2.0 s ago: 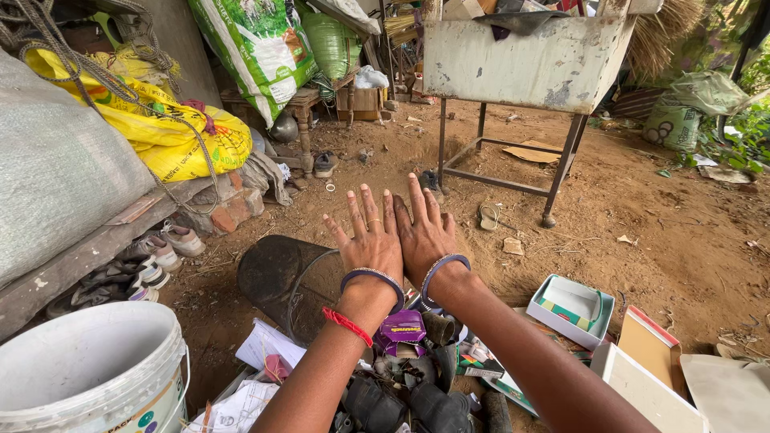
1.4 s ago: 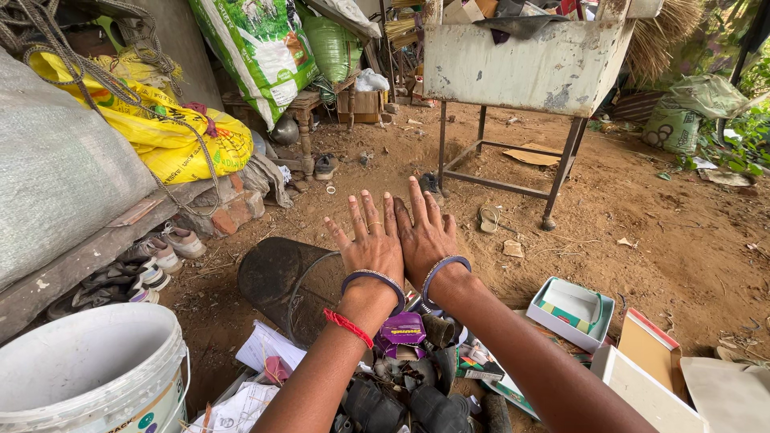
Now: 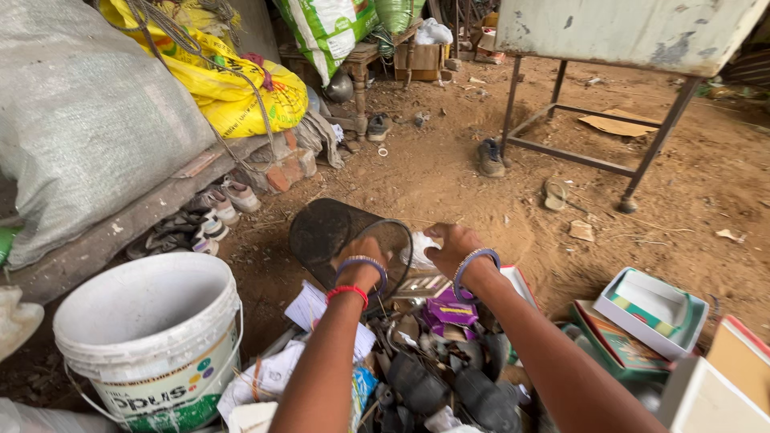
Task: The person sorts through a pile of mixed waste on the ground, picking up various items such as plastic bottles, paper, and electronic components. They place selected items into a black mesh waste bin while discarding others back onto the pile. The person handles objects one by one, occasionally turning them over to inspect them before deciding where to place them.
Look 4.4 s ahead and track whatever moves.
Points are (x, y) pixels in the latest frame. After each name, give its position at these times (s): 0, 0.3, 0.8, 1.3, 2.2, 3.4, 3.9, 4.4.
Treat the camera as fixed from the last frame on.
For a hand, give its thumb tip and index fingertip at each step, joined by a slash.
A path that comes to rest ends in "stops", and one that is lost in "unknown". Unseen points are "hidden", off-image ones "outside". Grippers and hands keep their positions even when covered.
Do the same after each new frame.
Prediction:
left hand: (391, 255)/(375, 254) (364, 269)/(347, 257) (339, 267)/(331, 254) (337, 249)/(320, 242) (304, 268)/(304, 274) (323, 260)/(329, 267) (309, 278)/(318, 288) (327, 276)/(326, 282)
right hand: (427, 249)/(428, 233) (418, 250)/(421, 234) (417, 252)/(421, 239) (416, 255)/(415, 240) (408, 257)/(411, 238) (428, 260)/(429, 234) (418, 268)/(415, 244) (411, 269)/(407, 245)

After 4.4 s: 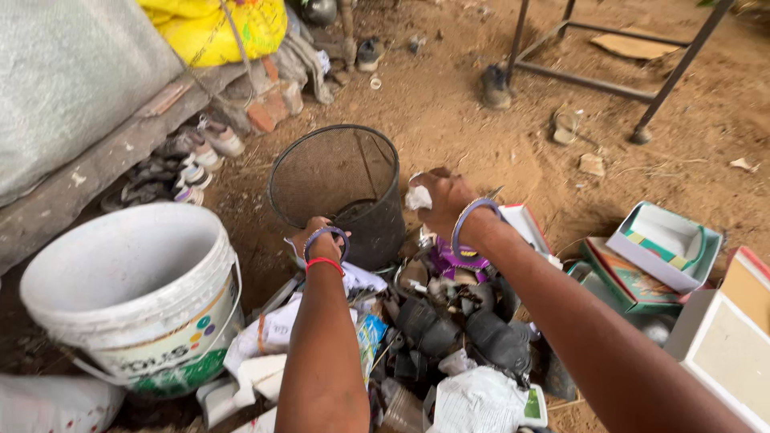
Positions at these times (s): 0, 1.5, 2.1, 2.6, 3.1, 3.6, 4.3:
black mesh waste bin: (340, 198) (379, 184) stops
left hand: (323, 221)/(321, 227) (351, 202)/(324, 203) (358, 200)/(341, 193) (360, 188)/(347, 177) (359, 172)/(359, 165) (351, 172)/(355, 169) (371, 182)/(375, 165)
right hand: (420, 212)/(414, 185) (455, 198)/(452, 164) (463, 198)/(457, 163) (467, 197)/(463, 162) (451, 199)/(445, 166) (449, 205)/(441, 173) (421, 205)/(415, 169)

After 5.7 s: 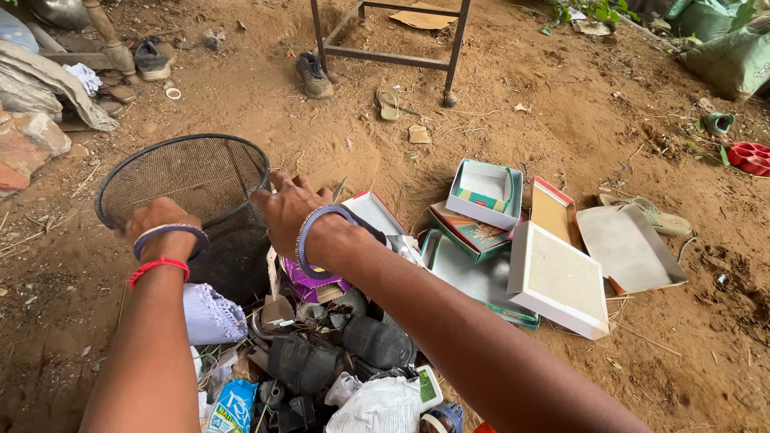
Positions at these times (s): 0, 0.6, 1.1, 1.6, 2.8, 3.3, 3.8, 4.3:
black mesh waste bin: (199, 210) (193, 220) (208, 224) (188, 264) (206, 278) (200, 284) (197, 286) (184, 287)
left hand: (189, 220)/(174, 218) (165, 229)/(146, 217) (178, 259)/(205, 237) (115, 311)/(110, 285) (97, 303)/(59, 292) (99, 320)/(59, 285) (184, 394)/(195, 388) (181, 386)/(195, 383)
right hand: (283, 224)/(254, 196) (274, 234)/(252, 199) (270, 243)/(247, 218) (240, 296)/(250, 282) (226, 352)/(229, 337) (222, 353)/(241, 344) (231, 354)/(240, 341) (204, 277)/(225, 255)

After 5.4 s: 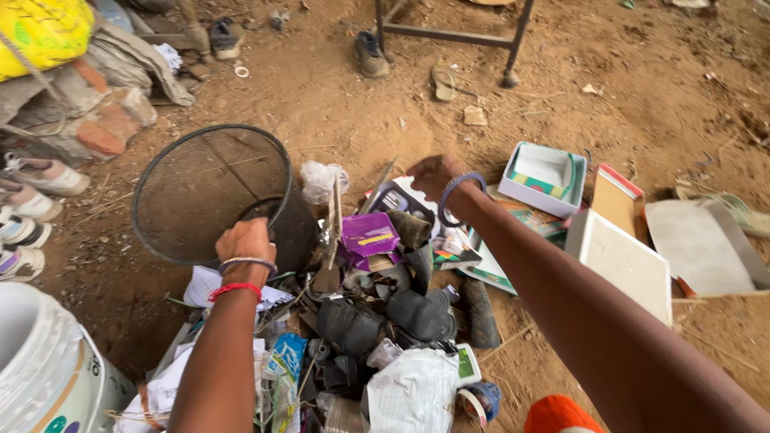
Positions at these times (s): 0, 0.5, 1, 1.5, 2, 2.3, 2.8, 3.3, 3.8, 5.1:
black mesh waste bin: (226, 202) (250, 101) (661, 285) (668, 257) (631, 246) (670, 269) (680, 305) (645, 276) (664, 290) (664, 290)
left hand: (267, 243)/(265, 231) (253, 182)/(254, 174) (612, 282)/(643, 250) (618, 274)/(634, 270) (585, 263)/(606, 246) (574, 256)/(598, 244) (599, 274)/(620, 261) (585, 276)/(601, 266) (504, 280)/(517, 239) (413, 394)/(411, 373)
right hand: (411, 186)/(407, 178) (467, 132)/(461, 114) (704, 311)/(714, 241) (694, 306)/(700, 282) (699, 286)/(679, 280) (671, 348)/(642, 301) (685, 344)/(669, 337) (695, 339)/(667, 316) (533, 267)/(509, 239) (494, 360)/(477, 341)

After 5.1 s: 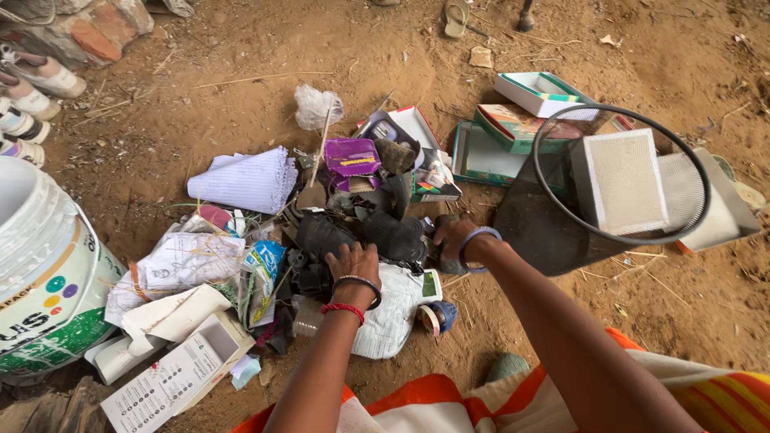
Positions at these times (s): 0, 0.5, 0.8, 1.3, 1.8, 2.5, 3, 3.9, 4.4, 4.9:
crumpled white printed paper sheet: (387, 313) (390, 274) (394, 181) (381, 142) (415, 124) (599, 169) (542, 229) stops
black plastic pot: (397, 237) (397, 237) (397, 237) (397, 237) (397, 237) (397, 237) (392, 236) (384, 234) (386, 231) (363, 216)
left hand: (368, 272)/(370, 256) (370, 213)/(376, 207) (356, 187)/(319, 145) (355, 162)/(350, 158) (375, 151)/(379, 147) (553, 150)/(547, 147) (426, 223)/(426, 215) (364, 234)/(362, 224) (362, 243)/(360, 234) (367, 233)/(347, 232)
right hand: (447, 256)/(436, 242) (405, 241)/(402, 219) (426, 151)/(433, 123) (435, 138)/(448, 119) (451, 133)/(458, 122) (615, 163)/(645, 133) (447, 211)/(447, 199) (395, 254)/(401, 220) (404, 244)/(403, 215) (391, 220)/(395, 199)

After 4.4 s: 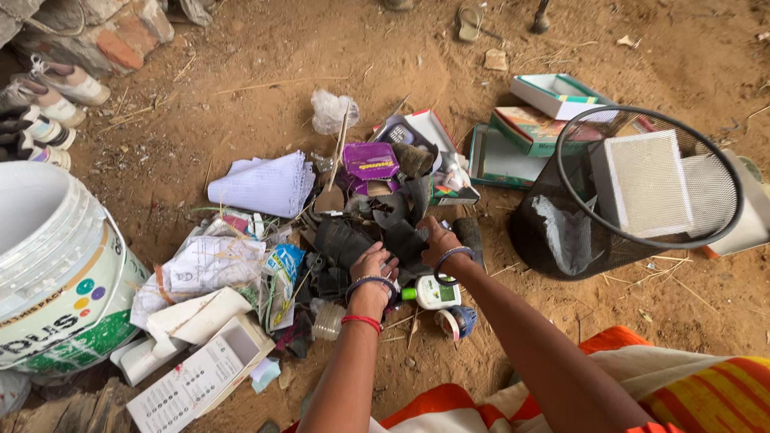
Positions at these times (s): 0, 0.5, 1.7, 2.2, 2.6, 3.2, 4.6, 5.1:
black plastic pot: (405, 241) (384, 224) (400, 232) (452, 158) (582, 116) (577, 220) stops
dusty dark cylindrical piece: (470, 241) (470, 241) (470, 241) (470, 241) (470, 241) (470, 241) (473, 222) (476, 176)
left hand: (382, 252)/(379, 243) (389, 243)/(368, 241) (390, 229)/(368, 214) (437, 182)/(407, 162) (550, 155)/(519, 122) (514, 185)/(500, 168) (457, 226)/(453, 220) (457, 202)/(447, 193)
right hand: (424, 254)/(422, 225) (412, 230)/(416, 209) (411, 253)/(422, 222) (459, 168)/(485, 153) (595, 121)/(640, 114) (517, 167)/(518, 155) (457, 258)/(460, 238) (455, 197)/(458, 185)

